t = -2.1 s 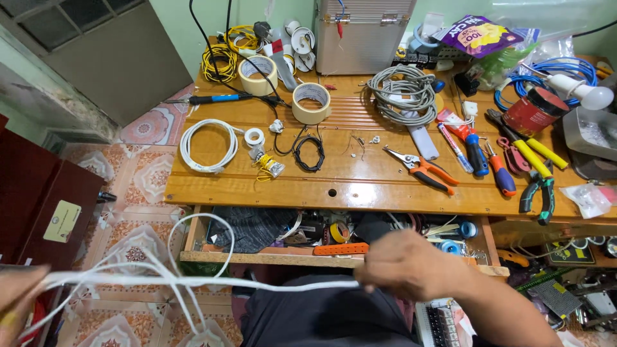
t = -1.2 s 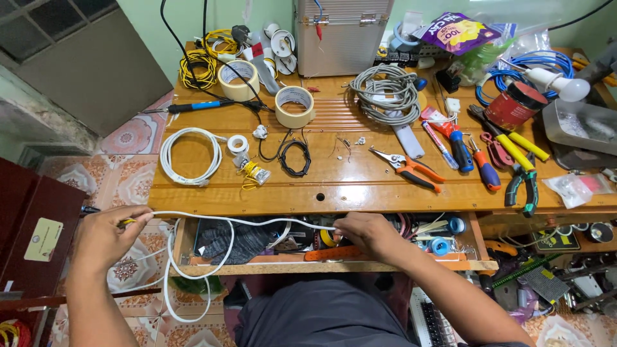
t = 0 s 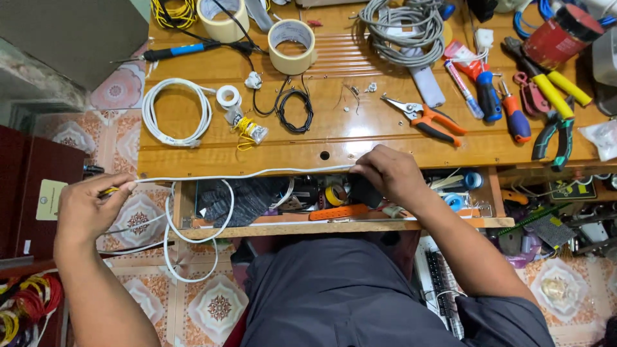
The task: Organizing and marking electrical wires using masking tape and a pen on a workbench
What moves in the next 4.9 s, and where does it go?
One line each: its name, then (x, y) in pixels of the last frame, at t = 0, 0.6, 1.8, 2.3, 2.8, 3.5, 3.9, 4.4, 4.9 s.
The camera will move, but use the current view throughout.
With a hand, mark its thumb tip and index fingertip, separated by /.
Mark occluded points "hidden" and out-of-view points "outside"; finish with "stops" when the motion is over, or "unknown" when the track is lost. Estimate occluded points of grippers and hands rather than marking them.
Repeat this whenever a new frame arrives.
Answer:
long white cable with yellow tip: (224, 179) (227, 179) (229, 198) (195, 144) (216, 176) (339, 108) (360, 91) (377, 111) (363, 141)
masking tape roll: (291, 46) (291, 46) (291, 46) (291, 46) (291, 46) (291, 46) (294, 33) (307, 19) (335, 64)
marker pen: (464, 90) (464, 90) (464, 90) (464, 90) (464, 90) (464, 90) (464, 90) (464, 90) (461, 66)
left hand: (131, 185)/(132, 178) (129, 185)/(130, 175) (123, 222)/(119, 201) unknown
right hand: (353, 169)/(359, 165) (356, 170)/(364, 170) (463, 101)/(460, 103) (340, 270)/(328, 255) (267, 199)/(259, 125) (359, 106)/(354, 105) (310, 63)/(301, 33) (317, 46)/(314, 43) (460, 72)/(471, 61)

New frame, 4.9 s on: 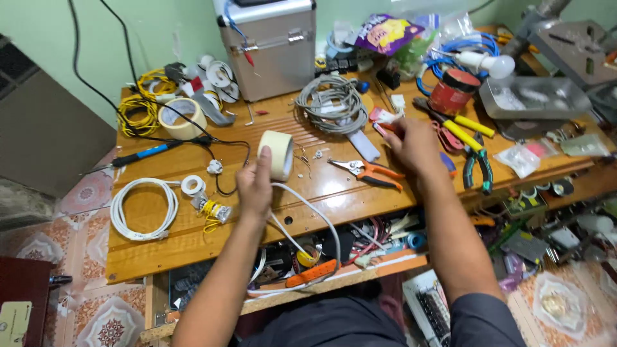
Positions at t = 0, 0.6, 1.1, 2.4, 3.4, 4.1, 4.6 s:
long white cable with yellow tip: (316, 210) (325, 216) (331, 220) (339, 219) stops
masking tape roll: (276, 155) (290, 162) stops
marker pen: (385, 133) (386, 116) (380, 117) (325, 178) (323, 180) (328, 178) (334, 177)
translucent blue pen cap: (378, 127) (381, 107) (374, 109) (384, 148) stops
left hand: (266, 148)/(283, 168) (293, 174)/(301, 174) (298, 173)/(305, 176) (300, 174)/(304, 169) (300, 176)/(303, 166) (300, 176)/(301, 162) (299, 176)/(299, 161)
right hand: (386, 137)/(392, 127) (386, 131)/(389, 116) (384, 128)/(381, 118) (303, 173)/(309, 167) (302, 173)/(307, 170) (306, 169)/(312, 169) (311, 168)/(318, 167)

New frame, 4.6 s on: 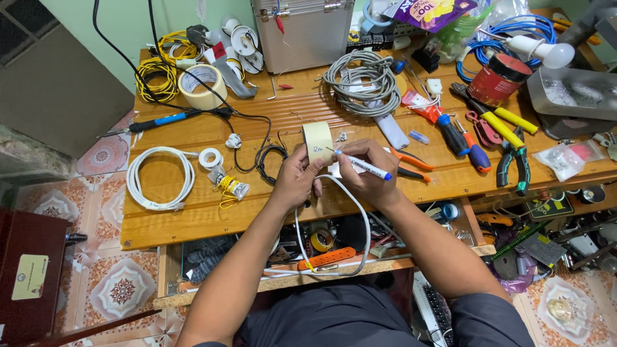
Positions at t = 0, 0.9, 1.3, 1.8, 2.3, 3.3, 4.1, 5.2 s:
long white cable with yellow tip: (362, 209) (362, 210) (362, 211) (356, 214) (356, 206) (358, 221) (359, 218) (365, 220)
marker pen: (363, 165) (358, 166) (360, 166) (440, 139) (461, 120) (324, 150) (325, 150) (337, 159)
translucent blue pen cap: (418, 137) (418, 137) (418, 137) (418, 137) (418, 137) (418, 137) hidden (372, 132)
left hand: (321, 159)/(322, 142) (323, 159)/(323, 146) (321, 159)/(323, 145) (321, 159)/(323, 151) (321, 158)/(319, 144) (329, 160)/(330, 169) (330, 166)/(330, 173) (333, 173)/(331, 165)
right hand: (338, 153)/(345, 151) (334, 151)/(343, 152) (336, 153)/(344, 154) (404, 125)/(409, 125) (442, 123)/(443, 113) (339, 135)/(339, 112) (390, 124)/(390, 113) (374, 131)/(372, 121)

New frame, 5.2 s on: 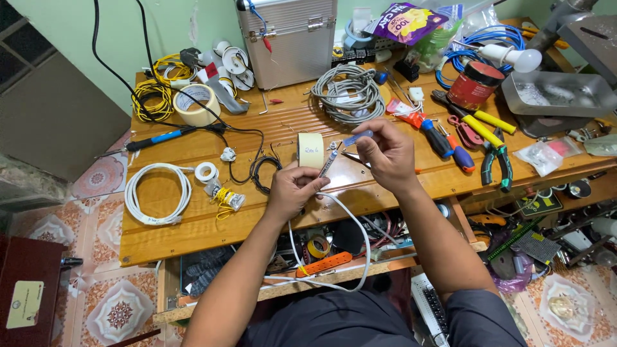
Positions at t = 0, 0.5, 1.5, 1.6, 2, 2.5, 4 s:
long white cable with yellow tip: (358, 223) (359, 224) (365, 220) (365, 218) (367, 221) (361, 214) (349, 193)
masking tape roll: (310, 150) (311, 150) (303, 148) (304, 149) (303, 149) (322, 134) (317, 146)
marker pen: (327, 165) (330, 170) (409, 121) (409, 131) (411, 142) stops
translucent blue pen cap: (357, 138) (347, 155) (394, 111) (397, 122) (395, 126) stops
left hand: (324, 179)/(322, 172) (326, 178)/(321, 172) (322, 170)/(323, 167) (323, 170)/(325, 170) (324, 172)/(323, 168) (305, 163)/(309, 158) (324, 217)/(326, 202)
right hand: (358, 137)/(356, 128) (352, 148)/(351, 139) (420, 133)/(430, 130) (419, 145)/(430, 141) (365, 162)/(359, 143) (333, 144)/(328, 123) (349, 172)/(338, 170)

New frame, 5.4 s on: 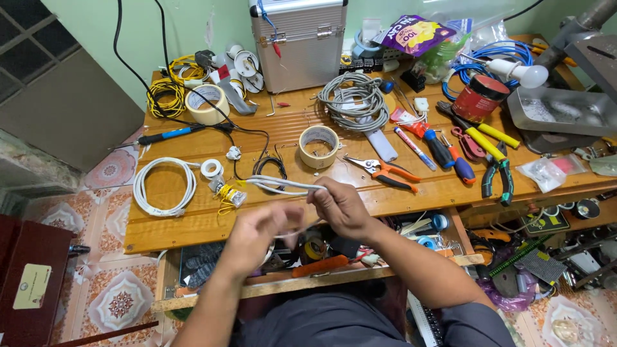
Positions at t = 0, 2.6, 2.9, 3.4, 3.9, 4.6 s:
long white cable with yellow tip: (287, 184) (284, 119) (322, 138) (300, 131) (284, 124) (315, 175)
left hand: (285, 212)/(292, 227) (206, 130)/(223, 136) (267, 148)/(297, 150) (255, 148)/(261, 151) (240, 150)/(254, 151) (297, 173)/(308, 187)
right hand: (315, 193)/(306, 203) (581, 220)/(594, 196) (389, 173)/(411, 123) (374, 133)/(380, 114) (366, 177)/(373, 172) (305, 186)/(308, 146)

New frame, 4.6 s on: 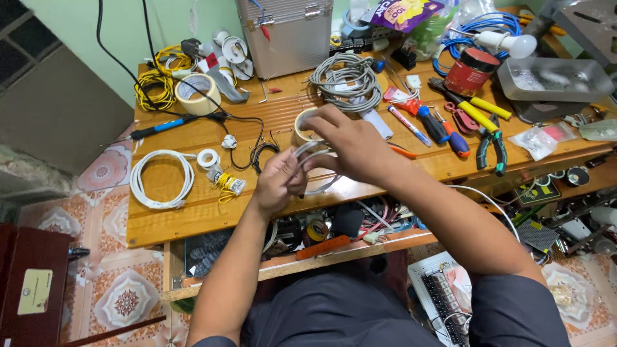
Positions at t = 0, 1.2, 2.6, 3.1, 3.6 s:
long white cable with yellow tip: (313, 154) (318, 133) (326, 136) (332, 141) (303, 119)
left hand: (295, 153)/(307, 167) (262, 139)/(277, 151) (274, 140)/(286, 153) (278, 145)/(287, 153) (244, 146)/(258, 150)
right hand: (304, 165)/(305, 125) (410, 251)/(408, 247) (415, 263)/(412, 265) (363, 175)/(370, 130) (413, 158)/(422, 157)

